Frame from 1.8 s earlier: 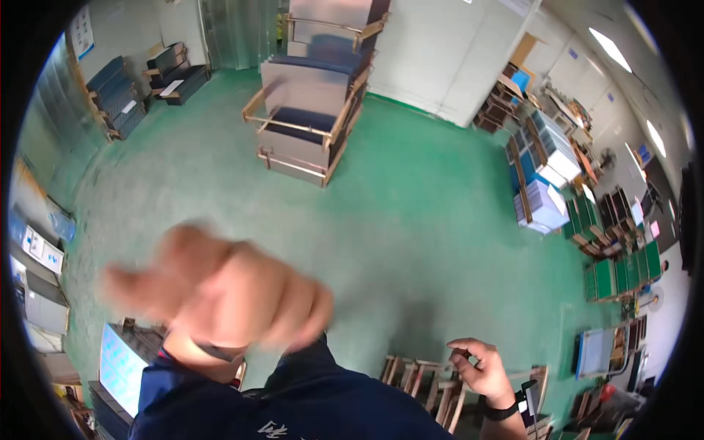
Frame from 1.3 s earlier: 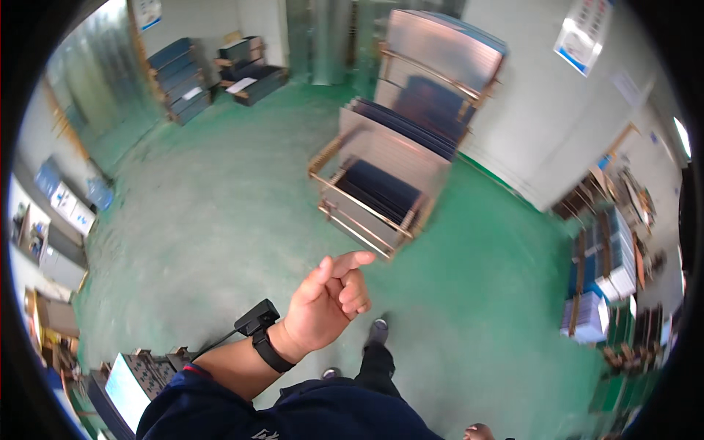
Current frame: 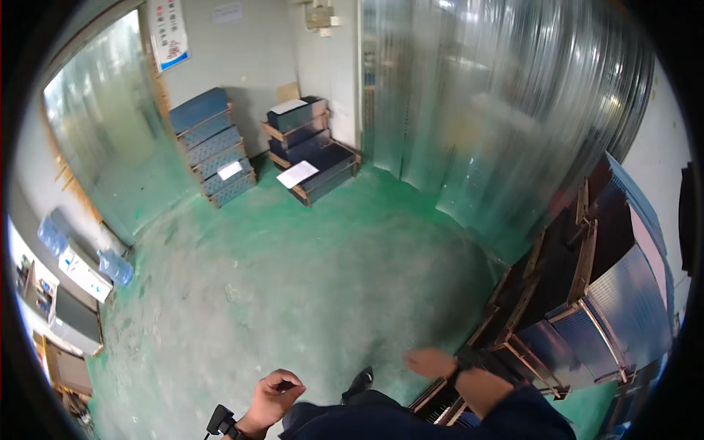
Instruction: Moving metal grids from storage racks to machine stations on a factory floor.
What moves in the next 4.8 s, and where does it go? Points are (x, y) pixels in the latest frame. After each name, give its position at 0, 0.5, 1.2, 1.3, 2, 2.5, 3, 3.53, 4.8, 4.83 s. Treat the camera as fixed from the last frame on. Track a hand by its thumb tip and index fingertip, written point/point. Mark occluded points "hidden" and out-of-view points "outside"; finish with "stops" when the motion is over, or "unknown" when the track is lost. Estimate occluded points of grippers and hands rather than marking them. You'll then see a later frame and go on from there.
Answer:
clear plastic strip curtain: (489, 115) (489, 115) (489, 115) (489, 115) (510, 108) (444, 107) stops
left hand: (303, 388)/(300, 384) (362, 226)/(362, 226) (486, 133)/(486, 132) (496, 128)/(497, 127) (515, 100)/(519, 96) (548, 107)/(550, 103) (575, 102)/(576, 97) (568, 96)/(569, 92) (518, 102)/(517, 102) (516, 102)/(516, 102)
right hand: (409, 361)/(408, 360) (439, 270)/(438, 270) (510, 164)/(510, 163) (507, 149)/(506, 148) (562, 225)/(563, 230) (568, 170)/(567, 171) (587, 205)/(587, 207) (576, 158)/(575, 161) (530, 110)/(528, 111) (529, 111)/(528, 112)

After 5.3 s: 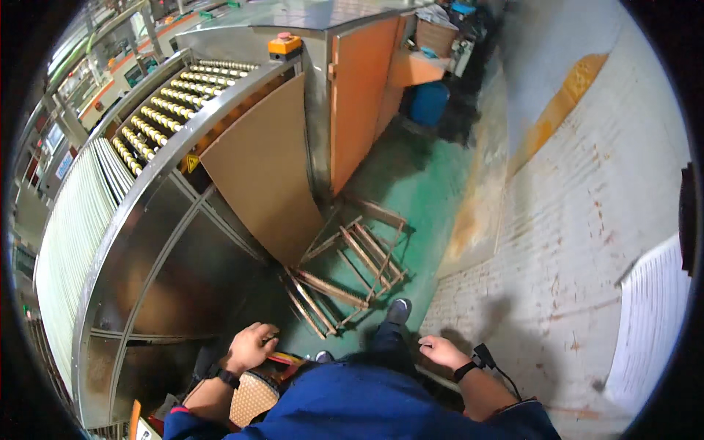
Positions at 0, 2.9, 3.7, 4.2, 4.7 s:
empty slotted metal rack: (343, 267) (359, 215) (340, 255) (357, 208) (357, 208)
left hand: (275, 342)/(274, 333) (327, 69)/(333, 60) (349, 72)/(354, 63) (354, 71)/(359, 63) (356, 74)/(361, 67)
right hand: (421, 347)/(421, 340) (399, 198)/(388, 195) (386, 238)/(383, 236) (387, 115)/(382, 116) (378, 36)/(376, 28)

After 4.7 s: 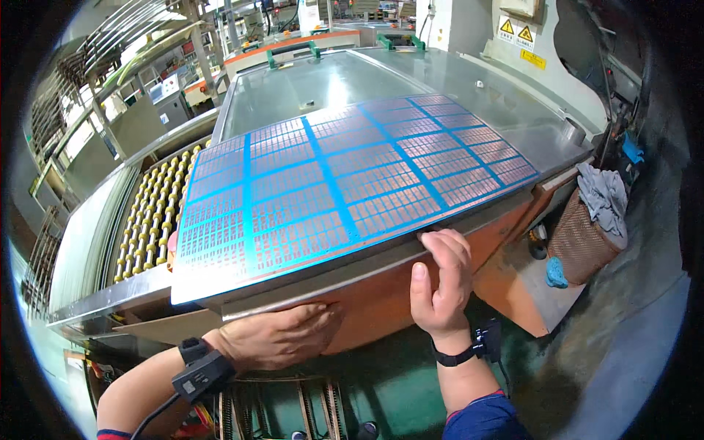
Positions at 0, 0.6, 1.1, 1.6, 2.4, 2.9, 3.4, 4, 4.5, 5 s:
left hand: (299, 343)/(331, 326) (291, 340)/(319, 325) (291, 335)/(317, 330) (298, 343)/(325, 337) (289, 350)/(313, 342) (284, 355)/(313, 345) (324, 364)/(332, 349) outside outside outside
right hand: (416, 265)/(423, 238) (395, 268)/(391, 247) (392, 281)/(398, 243) (396, 280)/(401, 250) (390, 279)/(386, 253) (400, 281)/(411, 245) (415, 254)/(419, 234) (288, 435)/(294, 429) (253, 413)/(256, 411) (116, 374)/(111, 364)

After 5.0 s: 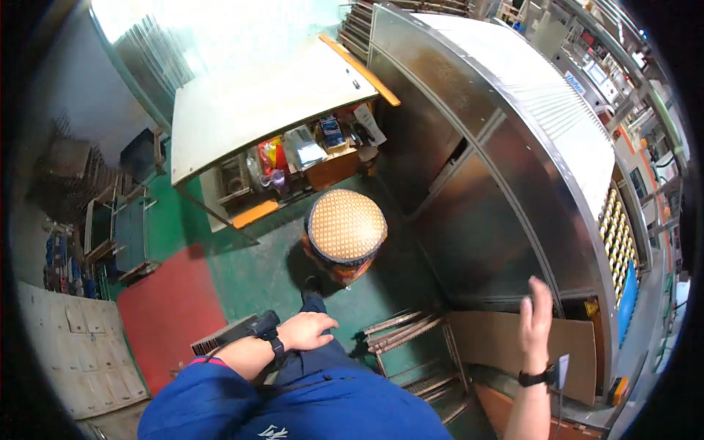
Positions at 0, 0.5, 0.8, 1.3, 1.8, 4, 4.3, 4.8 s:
left hand: (330, 338)/(335, 326) (296, 307)/(298, 301) (309, 263)/(309, 260) (307, 136)/(311, 120) (307, 118)/(313, 104) (175, 306)/(172, 303) (140, 297)/(140, 297) (117, 282)/(114, 288)
right hand: (527, 301)/(533, 282) (573, 164)/(575, 158) (572, 158)/(575, 155) (515, 105)/(521, 95) (504, 100)/(518, 92) (315, 88)/(318, 79) (178, 121)/(174, 105) (168, 113)/(175, 111)

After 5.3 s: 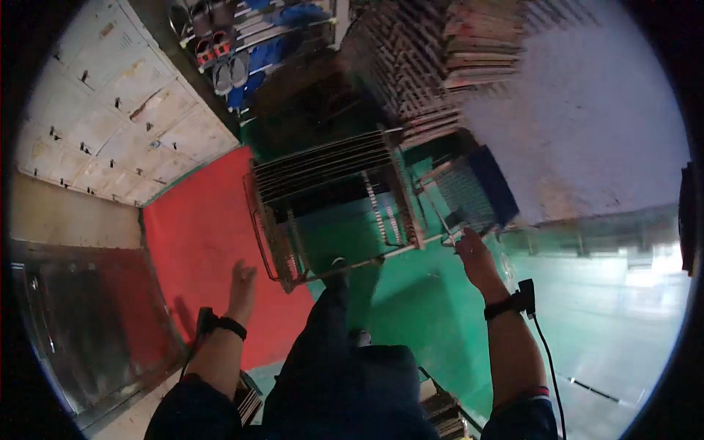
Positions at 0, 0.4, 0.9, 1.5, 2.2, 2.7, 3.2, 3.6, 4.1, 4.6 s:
metal rack loaded with dark panels: (336, 203) (343, 204) (428, 220) (502, 198) (505, 183) stops
blue panel with copper dots: hidden hidden hidden hidden hidden (338, 205) (326, 215) (327, 205) (348, 255) (242, 275)
left hand: (253, 271)/(240, 260) (261, 255)/(259, 256) (333, 214)/(336, 221) (398, 265)/(391, 248) (381, 321)/(373, 306) (348, 346)/(339, 332) (340, 341)/(333, 328) (337, 307)/(331, 301) (327, 279)/(335, 272) (297, 395)/(279, 366)
right hand: (456, 245)/(464, 229) (414, 217)/(410, 209) (481, 281)/(475, 267) (523, 252)/(525, 241) (466, 256)/(465, 237) (371, 213)/(365, 201) (370, 209)/(372, 211) (377, 205)/(377, 205) (443, 234)/(444, 233) (492, 93)/(481, 70)

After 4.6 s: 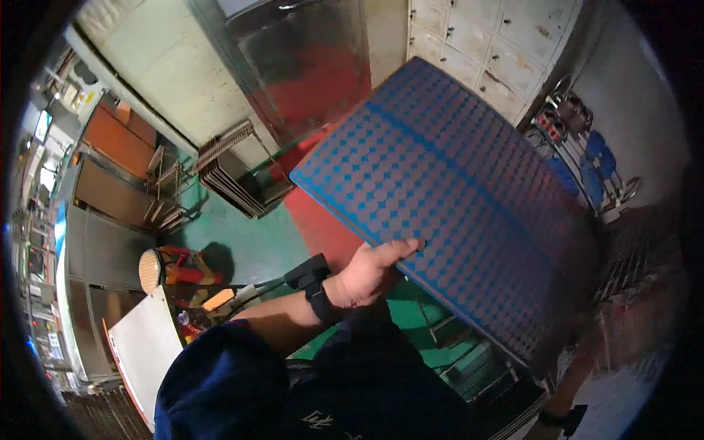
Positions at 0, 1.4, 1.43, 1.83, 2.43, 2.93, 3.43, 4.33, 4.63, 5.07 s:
blue panel with copper dots: (456, 203) (527, 212) (528, 218) (454, 302) (540, 267) (604, 230) (605, 240) (442, 292) (447, 275) (448, 274)
left hand: (411, 246)/(421, 232) (408, 212)/(428, 204) (406, 211)/(422, 203) (411, 277)/(416, 276) (459, 228)/(474, 232) (471, 160)/(495, 158) (495, 177)/(521, 170) (411, 249)/(412, 252) (420, 231)/(422, 237) (423, 231)/(424, 235)
right hand: (582, 337)/(594, 326) (597, 373)/(600, 354) (597, 372)/(595, 348) (497, 390)/(491, 386) (558, 401)/(567, 384) (611, 408)/(630, 388) (610, 409)/(630, 386) (467, 371)/(466, 369) (474, 348)/(470, 347) (473, 343)/(471, 342)

